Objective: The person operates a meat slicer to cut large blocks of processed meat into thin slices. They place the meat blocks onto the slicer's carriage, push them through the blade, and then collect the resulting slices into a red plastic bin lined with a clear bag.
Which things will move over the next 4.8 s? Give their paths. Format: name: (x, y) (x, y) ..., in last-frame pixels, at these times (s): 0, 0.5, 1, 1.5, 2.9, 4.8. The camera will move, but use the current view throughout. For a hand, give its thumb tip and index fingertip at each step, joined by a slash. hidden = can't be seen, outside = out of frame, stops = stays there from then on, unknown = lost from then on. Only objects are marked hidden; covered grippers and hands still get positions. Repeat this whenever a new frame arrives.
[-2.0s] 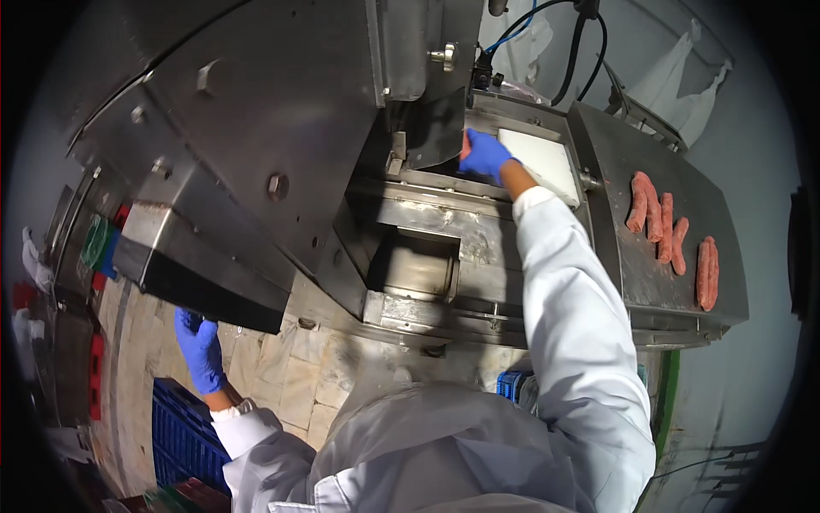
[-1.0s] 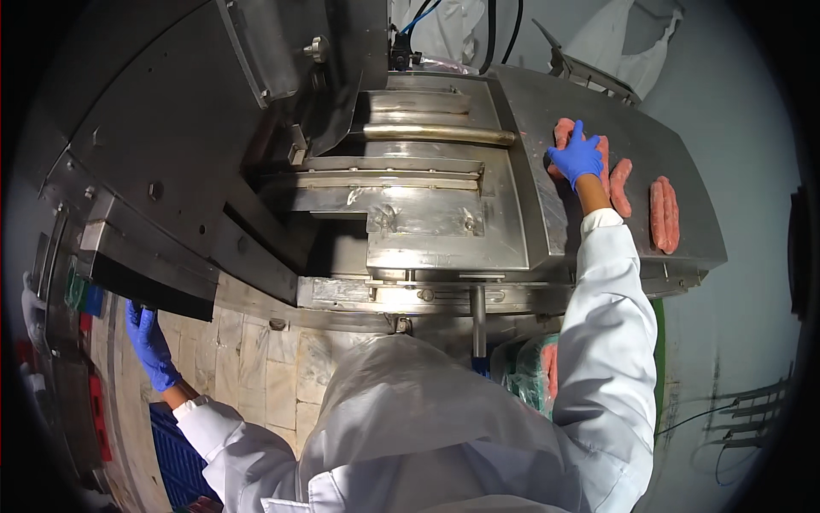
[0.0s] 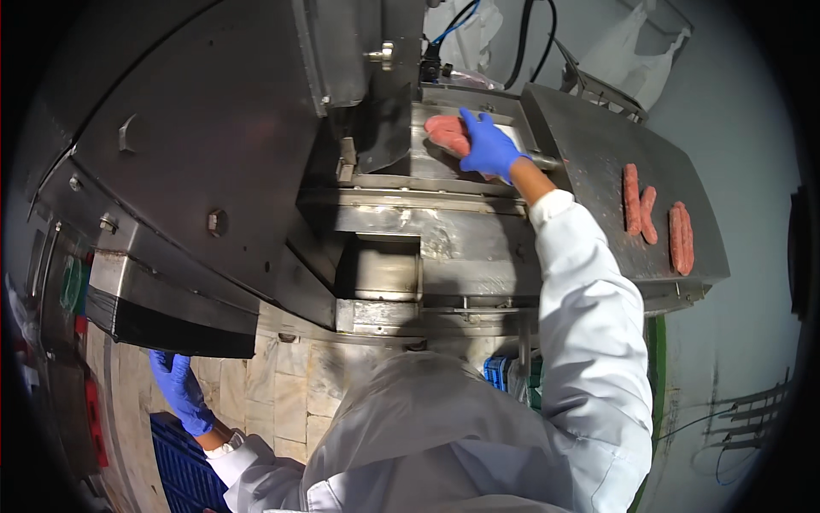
short curved pink meat log: (647, 214) (647, 214) (646, 202) (663, 194) hidden hidden
left hand: (183, 348)/(164, 322) (177, 352)/(164, 329) (161, 337)/(149, 313) (166, 334)/(154, 307) (150, 329)/(141, 307) (159, 345)/(149, 319)
right hand: (467, 163)/(466, 108) (493, 147)/(505, 107) (638, 206)/(667, 191) (660, 191)/(679, 174) (680, 243)/(705, 240) (686, 215)/(708, 206)

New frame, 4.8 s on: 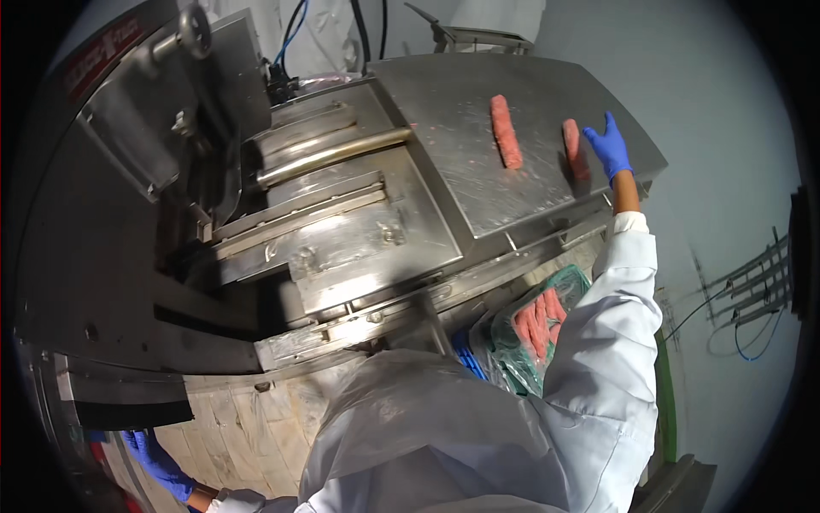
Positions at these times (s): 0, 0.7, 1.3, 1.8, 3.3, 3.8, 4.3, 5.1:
straight pink meat log: (574, 147) (503, 94) (259, 203) hidden hidden hidden hidden hidden
left hand: (136, 433)/(123, 415) (136, 427)/(123, 409) (148, 425)/(133, 409) (141, 427)/(125, 408) (147, 428)/(134, 412) (138, 424)/(125, 406) (288, 417)/(236, 411) (528, 368)/(542, 365)
right hand: (580, 124)/(604, 104) (516, 122)/(527, 77) (268, 180)/(267, 138) (505, 128)/(520, 93) (276, 176)/(267, 161) (512, 209)/(512, 180) (627, 335)/(634, 322) (534, 397)/(543, 388)

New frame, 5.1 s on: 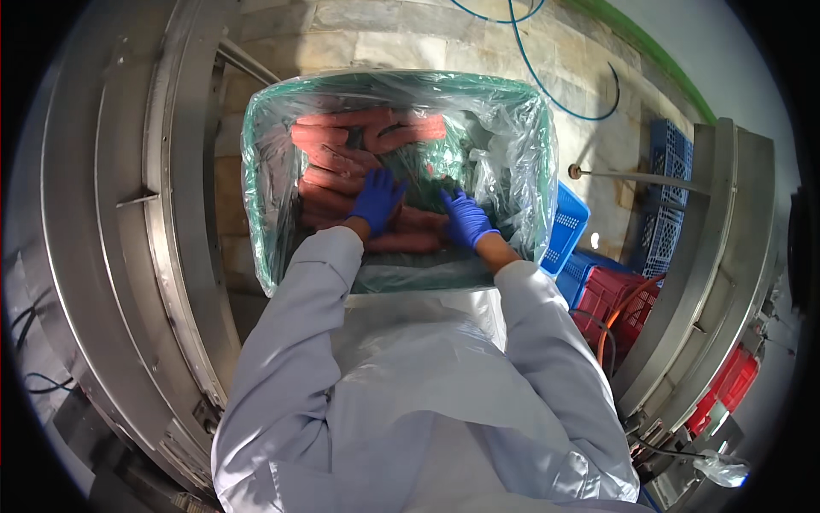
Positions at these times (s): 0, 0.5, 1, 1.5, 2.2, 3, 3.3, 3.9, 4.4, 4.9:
U-shaped pink meat log: (359, 213) (373, 208) (75, 373) (45, 331) (52, 338) stops
thick pink meat log: (420, 222) (420, 214) (417, 219) (126, 111) (28, 257) stops
long pink meat log: (346, 119) (346, 119) (346, 119) (346, 119) (348, 124) (351, 130) (360, 145) (34, 236) (66, 363) (52, 336)
folded pink meat log: (405, 132) (405, 132) (405, 132) (405, 132) (405, 132) (401, 140) (409, 169) (415, 171) (334, 264) (110, 426)
left hand: (398, 205)/(409, 181) (385, 211)/(392, 179) unknown
right hand: (445, 224)/(445, 196) (445, 229)/(449, 212) (440, 228)/(443, 216) (187, 126)/(197, 66) (259, 46)/outside (428, 131)/(439, 125) (410, 164)/(418, 136) (441, 195)/(433, 177) (438, 342)/(364, 238) (130, 456)/(91, 445)

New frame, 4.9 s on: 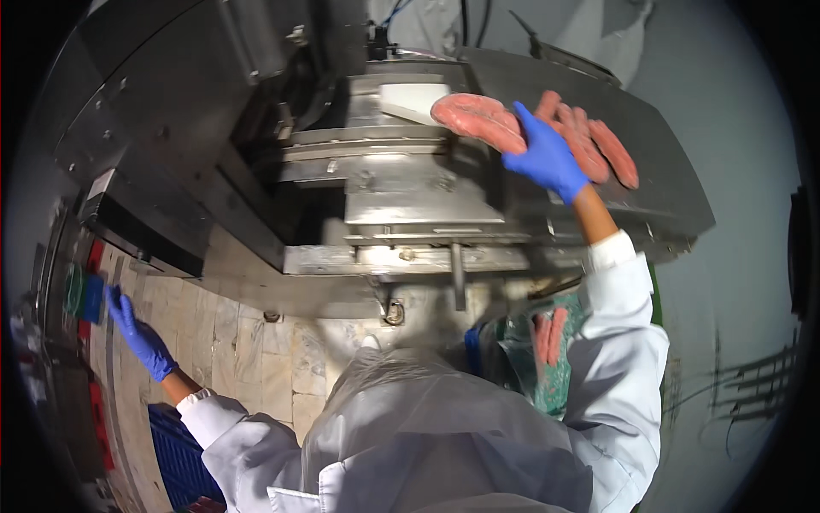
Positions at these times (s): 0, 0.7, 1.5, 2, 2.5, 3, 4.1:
U-shaped pink meat log: (583, 145) (583, 145) (583, 145) (583, 145) (583, 145) (583, 145) (423, 77)
long pink meat log: (547, 109) (547, 109) (544, 116) (520, 98) (351, 107) hidden hidden
left hand: (125, 297)/(109, 285) (148, 286)/(134, 270) (137, 271)/(131, 256) (137, 283)/(129, 265) (142, 298)/(133, 286) (142, 280)/(133, 268) (142, 283)/(132, 269)
right hand: (508, 156)/(518, 107) (436, 79)/(450, 53) (522, 128)/(553, 115) (513, 116)/(537, 107) (350, 120)/(354, 101) (497, 106)/(508, 74) (458, 68)/(438, 80)

